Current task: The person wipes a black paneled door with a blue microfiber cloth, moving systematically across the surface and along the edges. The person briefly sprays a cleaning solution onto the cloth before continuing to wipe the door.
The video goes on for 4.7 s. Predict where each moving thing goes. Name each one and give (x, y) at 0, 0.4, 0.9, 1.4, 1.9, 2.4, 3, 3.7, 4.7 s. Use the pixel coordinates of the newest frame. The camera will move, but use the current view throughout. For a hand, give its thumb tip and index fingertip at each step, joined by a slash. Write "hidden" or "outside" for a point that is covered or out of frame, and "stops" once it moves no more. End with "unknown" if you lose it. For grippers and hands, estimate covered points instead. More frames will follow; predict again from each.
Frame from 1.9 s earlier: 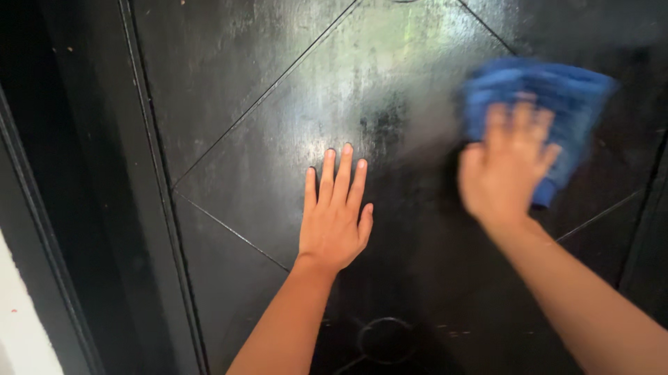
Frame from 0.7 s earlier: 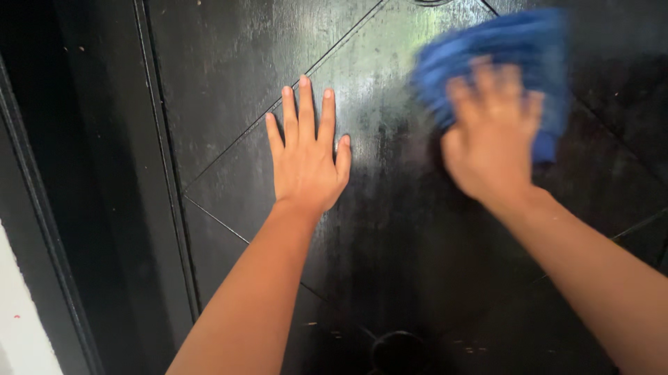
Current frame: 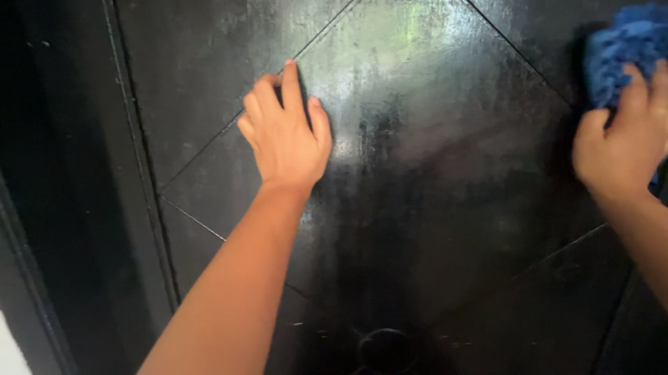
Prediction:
blue microfiber cloth mitt: (633, 71) (566, 74) (497, 64) (393, 70) (425, 45) (453, 31) (399, 111) (363, 259) (397, 90)
left hand: (315, 105)/(290, 64) (312, 97)/(291, 68) (309, 87)/(287, 69) (302, 86)/(289, 70) (300, 85)/(288, 68) (293, 87)/(286, 66) (289, 90)/(285, 66) (291, 77)/(286, 71) (294, 80)/(285, 73)
right hand: (596, 112)/(626, 68) (509, 115)/(526, 68) (472, 106)/(470, 65) (378, 121)/(362, 83) (389, 78)/(382, 31) (431, 61)/(420, 41) (392, 159)/(368, 127) (375, 292)/(347, 279) (388, 139)/(367, 110)

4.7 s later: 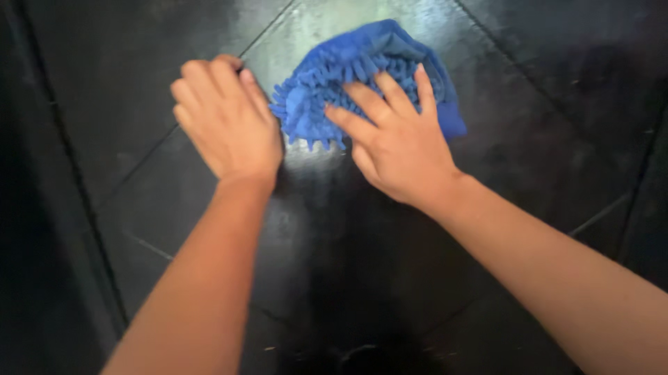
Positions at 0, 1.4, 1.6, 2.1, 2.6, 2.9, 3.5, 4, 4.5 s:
blue microfiber cloth mitt: (365, 85) outside (595, 51) outside outside outside outside outside outside
left hand: (248, 75)/(237, 67) (249, 121)/(230, 89) (262, 124)/(244, 85) (443, 119)/(456, 61) (516, 120)/(529, 56) (551, 124)/(565, 59) (567, 198)/(576, 146) (520, 353)/(526, 304) outside/(523, 349)
right hand: (359, 140)/(333, 108) (614, 75)/(636, 27) (548, 102)/(552, 57) (632, 98)/(644, 47) outside outside outside outside/(661, 368) outside

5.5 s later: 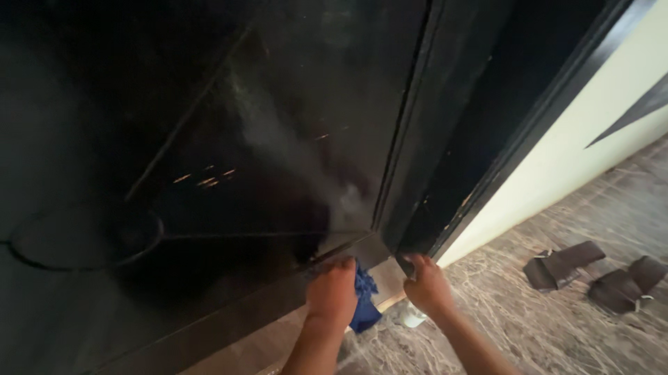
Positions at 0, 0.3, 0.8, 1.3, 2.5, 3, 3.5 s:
blue microfiber cloth mitt: (357, 296) (352, 290) (313, 294) (235, 304) (233, 346) (248, 252) (187, 168)
clear spray bottle with white trigger: (413, 316) (413, 316) (377, 315) (256, 360) outside hidden hidden
left hand: (345, 282)/(348, 267) (337, 283)/(334, 269) (296, 287)/(291, 273) (221, 299)/(214, 281) (206, 333)/(196, 312) (225, 227)/(221, 206) (135, 119)/(137, 95)
right hand: (410, 281)/(405, 255) (420, 309)/(418, 286) (382, 295)/(383, 279) (306, 265)/(298, 254) (260, 335)/(271, 327) (253, 201)/(270, 201) (255, 49)/(275, 75)

